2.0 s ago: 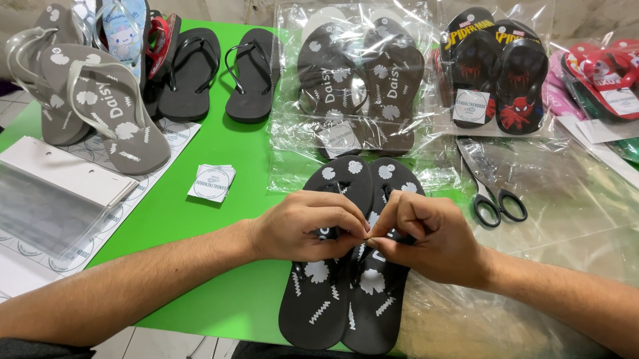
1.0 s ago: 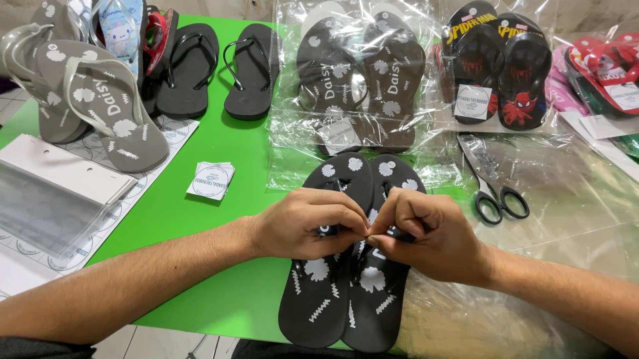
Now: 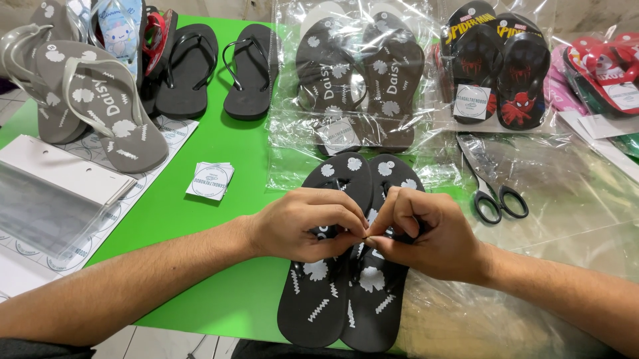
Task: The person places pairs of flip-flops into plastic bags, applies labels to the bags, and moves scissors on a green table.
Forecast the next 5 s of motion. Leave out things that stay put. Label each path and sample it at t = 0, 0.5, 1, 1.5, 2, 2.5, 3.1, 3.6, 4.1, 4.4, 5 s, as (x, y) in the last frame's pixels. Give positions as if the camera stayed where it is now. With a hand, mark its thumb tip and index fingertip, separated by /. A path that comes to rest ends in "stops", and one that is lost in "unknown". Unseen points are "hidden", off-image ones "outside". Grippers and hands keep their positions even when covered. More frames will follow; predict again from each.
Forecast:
clear plastic bag: (360, 152) (359, 148) (359, 108) (358, 97) (358, 98) (358, 97) (347, 103) (345, 105) (340, 111) (333, 113) (332, 112)
left hand: (364, 233)/(365, 236) (362, 235)/(365, 229) (302, 132)/(307, 120) (294, 129)/(292, 104) (293, 131)/(289, 106) (294, 131)/(291, 128) (285, 165)/(286, 165) (282, 180)/(280, 181) (284, 188)/(281, 190) (283, 193)/(282, 197) (279, 199)/(284, 200)
right hand: (368, 239)/(416, 237) (370, 240)/(409, 238) (393, 219)/(406, 222) (400, 193)/(398, 198) (396, 218)/(375, 218) (405, 195)/(386, 185) (396, 183)/(370, 172) (393, 187)/(369, 155) (389, 189)/(355, 158) (386, 190)/(354, 157) (396, 199)/(349, 172)

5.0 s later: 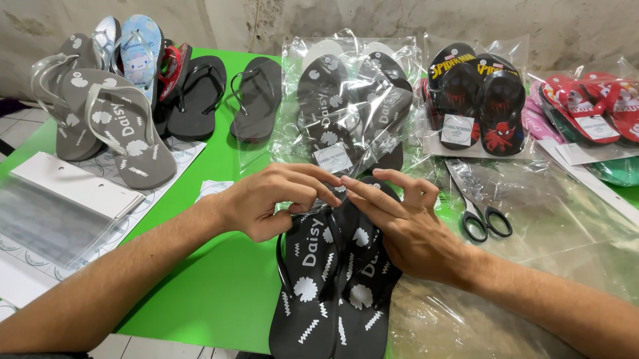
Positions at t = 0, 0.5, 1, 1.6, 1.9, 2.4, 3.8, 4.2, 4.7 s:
left hand: (283, 214)/(287, 215) (293, 174)/(324, 168) (305, 184)/(334, 181) (311, 190)/(334, 181) (314, 206)/(335, 182) (312, 213)/(334, 182) (312, 217)/(334, 183) (299, 197)/(318, 188) (283, 213)/(278, 203)
right hand: (390, 217)/(347, 191) (389, 225)/(354, 198) (391, 222)/(352, 206) (380, 228)/(354, 218) (381, 222)/(351, 206) (391, 180)/(368, 167) (396, 173)/(395, 179) (404, 179)/(395, 170) (405, 180)/(396, 169)

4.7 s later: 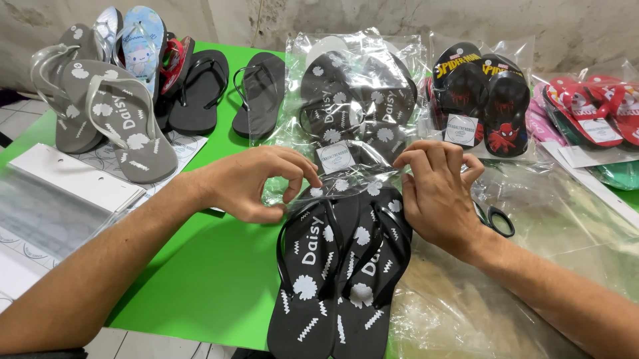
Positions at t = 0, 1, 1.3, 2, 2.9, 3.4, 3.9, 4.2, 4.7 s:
clear plastic bag: (337, 134) (334, 138) (334, 137) (332, 138) (331, 140) (327, 145) (331, 150) (331, 150) (332, 144)
left hand: (286, 209)/(281, 199) (254, 161)/(248, 161) (252, 160)/(245, 160) (249, 162)/(243, 162) (267, 146)/(260, 175) (290, 196)/(287, 172) (303, 200)/(294, 179) (298, 202)/(297, 183) (286, 199)/(295, 185)
right hand: (409, 179)/(399, 167) (394, 178)/(400, 179) (398, 172)/(401, 175) (389, 182)/(390, 184) (402, 197)/(394, 191) (413, 195)/(402, 203) (415, 183)/(404, 199) (415, 178)/(404, 197) (412, 179)/(403, 197)

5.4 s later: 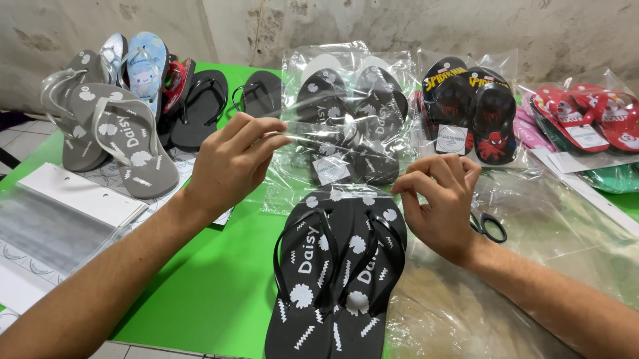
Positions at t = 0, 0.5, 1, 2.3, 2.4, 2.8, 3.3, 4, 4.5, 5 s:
pair of black Daisy flip-flops: (337, 276) (337, 276) (337, 276) (374, 277) (373, 278) (374, 273) (384, 281) (391, 239) (389, 228) (381, 228)
left hand: (270, 135)/(286, 140) (276, 140)/(284, 153) (288, 160)/(318, 134) (293, 172)/(315, 134) (293, 172)/(315, 133) (294, 173)/(315, 134) (295, 170)/(314, 134) (295, 187)/(329, 146) (293, 180)/(327, 143) (293, 190)/(341, 159)
right hand: (405, 174)/(399, 192) (396, 184)/(388, 183) (391, 186)/(383, 168) (363, 276)/(377, 277) (364, 276)/(382, 280) (372, 256)/(400, 242) (383, 259)/(411, 259) (393, 211)/(419, 219) (395, 204)/(394, 171) (384, 217)/(374, 207)

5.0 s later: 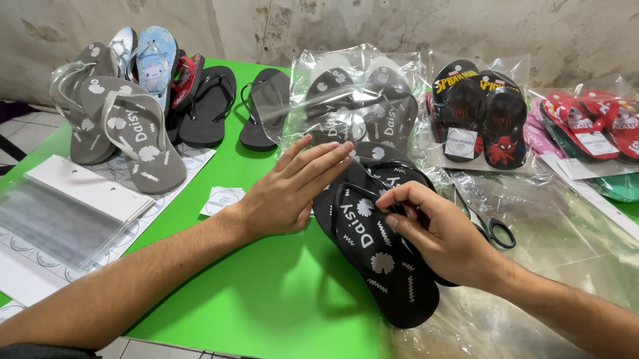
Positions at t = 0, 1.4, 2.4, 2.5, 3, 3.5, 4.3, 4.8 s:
pair of black Daisy flip-flops: (387, 228) (386, 193) (387, 219) (390, 220) (383, 223) (382, 222) (384, 195) (391, 190)
clear plastic bag: (346, 132) (359, 149) (360, 181) (360, 183) (372, 174) (377, 172) (373, 157) (373, 157)
left hand: (301, 188)/(351, 158) (343, 224)/(383, 206) (425, 119)/(434, 116) (429, 114)/(434, 118) (458, 154)/(449, 160) (393, 157)/(379, 149) (324, 211)/(323, 217) (353, 280)/(351, 227)
right hand: (392, 218)/(382, 208) (403, 204)/(396, 162) (395, 225)/(380, 193) (400, 228)/(382, 198) (393, 222)/(371, 196) (384, 227)/(373, 187) (391, 216)/(385, 173) (404, 202)/(392, 163)

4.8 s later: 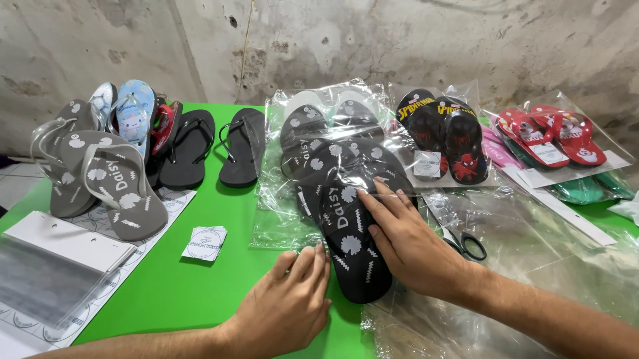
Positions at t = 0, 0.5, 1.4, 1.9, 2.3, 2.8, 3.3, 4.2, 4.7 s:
pair of black Daisy flip-flops: (361, 214) (363, 204) (353, 188) (358, 193) (360, 197) (355, 198) (353, 204) (349, 196) (347, 199)
clear plastic bag: (341, 185) (338, 186) (335, 186) (342, 190) (341, 195) (340, 199) (342, 206) (346, 206) (348, 208)
left hand: (333, 306)/(326, 254) (342, 333)/(339, 280) (339, 349)/(335, 303) (349, 347)/(349, 287) (395, 356)/(381, 287) (417, 358)/(408, 283) (410, 338)/(424, 297) (411, 344)/(430, 319) (406, 346)/(427, 315)
right hand: (371, 226)/(358, 190) (373, 215)/(359, 181) (362, 206)/(354, 164) (358, 215)/(355, 169) (360, 217)/(355, 174) (357, 218)/(352, 175) (352, 220)/(347, 182) (348, 224)/(345, 176) (342, 241)/(341, 202)

